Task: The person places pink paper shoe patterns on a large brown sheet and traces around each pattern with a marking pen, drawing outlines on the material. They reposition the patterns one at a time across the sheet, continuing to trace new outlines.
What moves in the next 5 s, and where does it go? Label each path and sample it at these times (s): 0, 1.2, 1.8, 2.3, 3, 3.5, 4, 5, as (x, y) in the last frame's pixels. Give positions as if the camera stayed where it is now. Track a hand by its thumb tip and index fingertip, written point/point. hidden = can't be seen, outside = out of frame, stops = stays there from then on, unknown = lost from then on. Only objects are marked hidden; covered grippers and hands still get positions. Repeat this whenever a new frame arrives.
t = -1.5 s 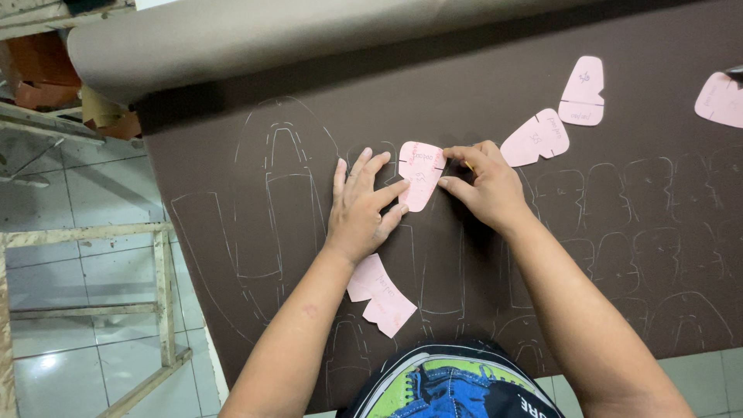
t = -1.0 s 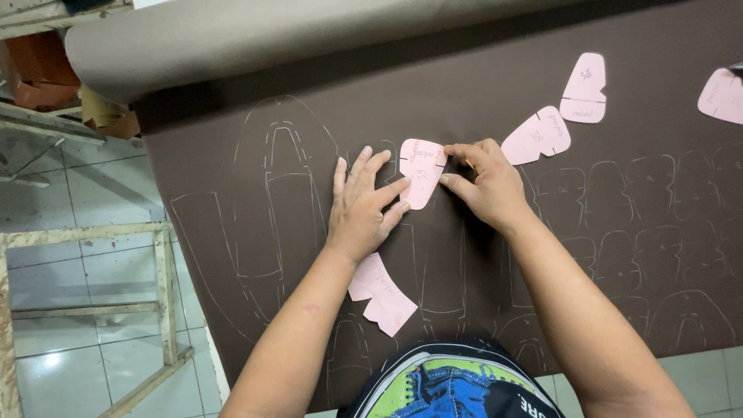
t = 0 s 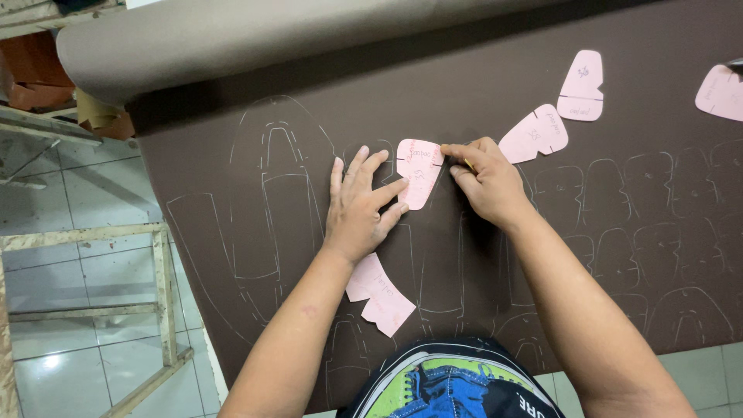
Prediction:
thin yellow marking pen: hidden (450, 157) hidden hidden hidden hidden hidden (423, 142)
left hand: (406, 209)/(405, 184) (421, 220)/(414, 196) (438, 237)/(434, 235) (438, 243)/(434, 243) (439, 241)/(435, 235) (436, 232)/(414, 197) (432, 227)/(423, 201) (422, 209)/(424, 198)
right hand: (454, 168)/(443, 147) (453, 154)/(441, 142) (395, 193)/(396, 179) (396, 211)/(398, 206) (405, 188)/(402, 186) (399, 176)/(398, 166) (395, 166)/(401, 162) (416, 146)/(421, 140)

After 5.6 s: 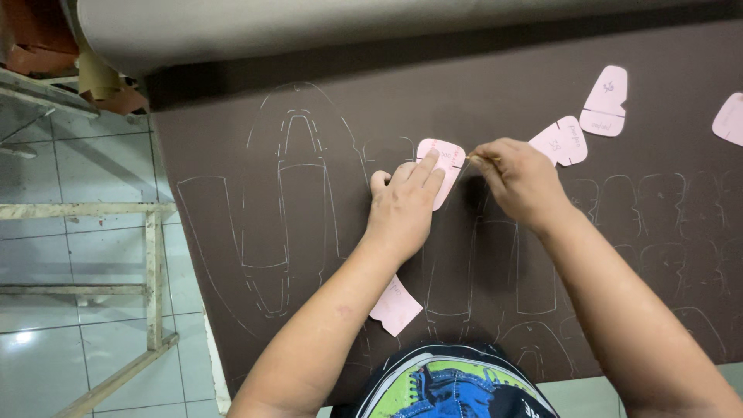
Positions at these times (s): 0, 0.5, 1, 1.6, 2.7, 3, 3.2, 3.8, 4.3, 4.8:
pink notched paper pattern with red markings: (441, 168) (440, 173) (440, 176) (438, 179) (439, 181) (407, 196) (360, 199) (373, 198) (380, 194) (386, 190)
thin yellow marking pen: (471, 158) (462, 169) (455, 196) (445, 224) (435, 226) (444, 229) (472, 223) (473, 179) (479, 173) (440, 167)
left hand: (425, 198)/(441, 170) (422, 200)/(441, 175) (421, 200)/(434, 190) (418, 192)/(430, 192) (413, 180)/(437, 144) (380, 175)/(388, 168) (329, 181)/(331, 179) (339, 182)/(342, 175) (346, 178)/(349, 172) (354, 175)/(356, 171)
right hand: (474, 161)/(476, 157) (464, 173)/(466, 168) (458, 204)/(460, 198) (440, 229)/(442, 219) (437, 235)/(440, 229) (446, 237)/(440, 229) (476, 199)/(458, 207) (463, 174)/(455, 164) (472, 167)/(460, 163) (429, 163)/(421, 155)

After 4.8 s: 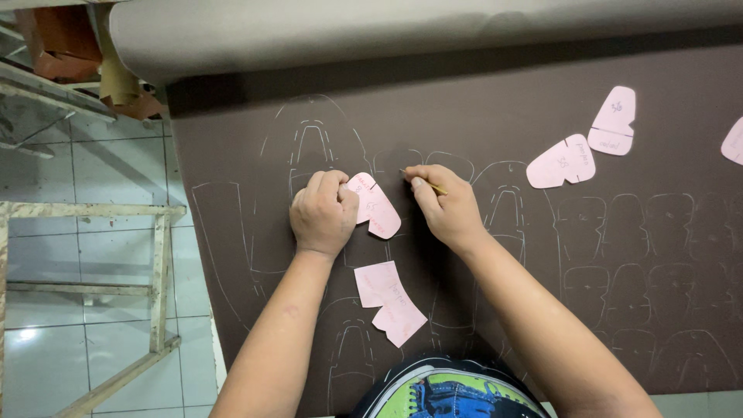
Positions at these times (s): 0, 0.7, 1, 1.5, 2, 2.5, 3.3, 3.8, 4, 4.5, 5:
pink notched paper pattern with red markings: (374, 204) (368, 197) (358, 188) (424, 266) (433, 259) (433, 262) (430, 278) (503, 255) (505, 201) (508, 142) (495, 141)
thin yellow marking pen: (427, 183) (504, 266) (533, 298) (509, 280) (526, 282) (549, 237) (541, 208) (537, 190) (535, 182) (540, 123) (525, 128)
left hand: (343, 188)/(345, 184) (336, 177)/(337, 167) (328, 171)/(323, 156) (407, 258)/(400, 237) (427, 259)/(413, 230) (427, 261)/(413, 234) (439, 288)/(408, 259) (499, 232)/(491, 220) (506, 175)/(496, 167) (475, 165)/(483, 136) (463, 162)/(476, 132)
right hand: (417, 179)/(409, 170) (511, 251)/(504, 233) (531, 293)/(542, 274) (507, 278)/(522, 257) (528, 284)/(528, 257) (553, 240)/(547, 217) (548, 162)/(546, 139) (514, 244)/(504, 236) (519, 195)/(517, 191) (524, 140)/(530, 118) (512, 147)/(515, 116)

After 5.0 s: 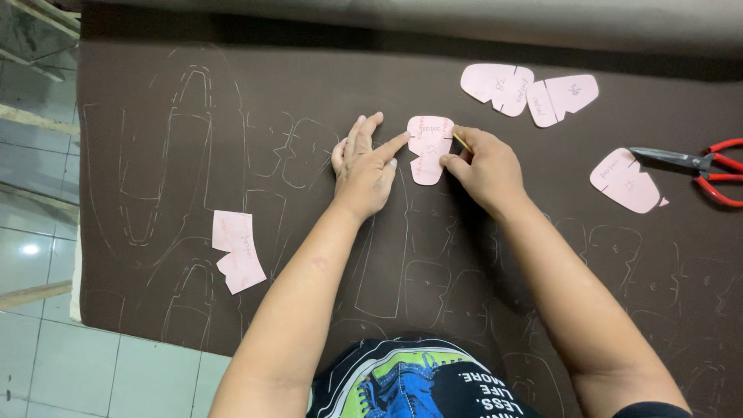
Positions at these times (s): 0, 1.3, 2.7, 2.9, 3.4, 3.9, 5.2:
left hand: (392, 164)/(410, 136) (384, 162)/(404, 133) (399, 174)/(401, 137) (403, 188)/(400, 139) (406, 189)/(399, 138) (403, 185)/(397, 138) (399, 175)/(401, 143)
right hand: (444, 158)/(455, 128) (440, 166)/(448, 121) (437, 165)/(446, 121) (437, 163)/(448, 120) (436, 164)/(446, 120) (437, 164)/(445, 122) (438, 148)/(446, 103)

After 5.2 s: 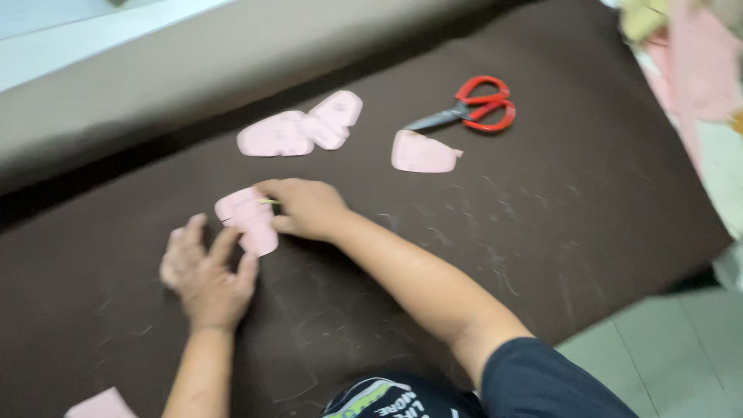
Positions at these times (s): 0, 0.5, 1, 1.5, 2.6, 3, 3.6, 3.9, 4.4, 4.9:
pink notched paper pattern with red markings: (250, 219) (254, 216) (255, 216) (256, 210) (259, 200) (254, 203) (257, 203) (251, 205) (235, 212) (226, 204)
thin yellow marking pen: (269, 202) (278, 196) (279, 193) (275, 188) hidden hidden hidden hidden (202, 204) (201, 191)
left hand: (255, 256)/(237, 229) (293, 267)/(270, 245) (292, 269)/(266, 239) (295, 264)/(270, 240) (311, 267)/(308, 258) (308, 263)/(299, 247) (312, 263)/(289, 234) (304, 252)/(257, 222) (285, 253)/(266, 224) (263, 236)/(249, 219)
right hand: (263, 220)/(246, 180) (279, 221)/(263, 184) (282, 221)/(266, 185) (270, 207)/(265, 185) (223, 246)/(228, 238) (220, 237)/(226, 233) (234, 229)/(239, 225) (239, 223)/(243, 220) (198, 212)/(205, 206) (195, 195)/(204, 189)

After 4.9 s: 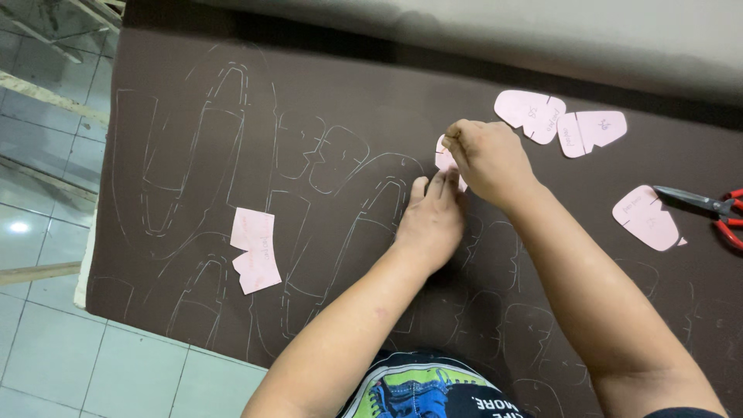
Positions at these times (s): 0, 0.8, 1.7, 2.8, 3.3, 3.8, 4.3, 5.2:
pink notched paper pattern with red markings: (448, 160) (459, 158) (458, 158) (458, 148) (463, 152) (498, 167) stops
thin yellow marking pen: (449, 139) (489, 133) (483, 160) hidden (499, 120) (516, 158) (531, 194) (528, 193)
left hand: (456, 206)/(454, 185) (439, 186)/(454, 181) (437, 179)/(447, 181) (434, 179)/(444, 176) (440, 190)/(444, 156) (468, 204)/(472, 169) (471, 200)/(477, 175) (472, 195)/(476, 173)
right hand: (444, 140)/(451, 139) (489, 130)/(494, 127) (484, 162)/(490, 159) (451, 178)/(453, 173) (481, 131)/(482, 126) (505, 202)/(506, 189) (516, 206)/(520, 182) (514, 204)/(518, 182)

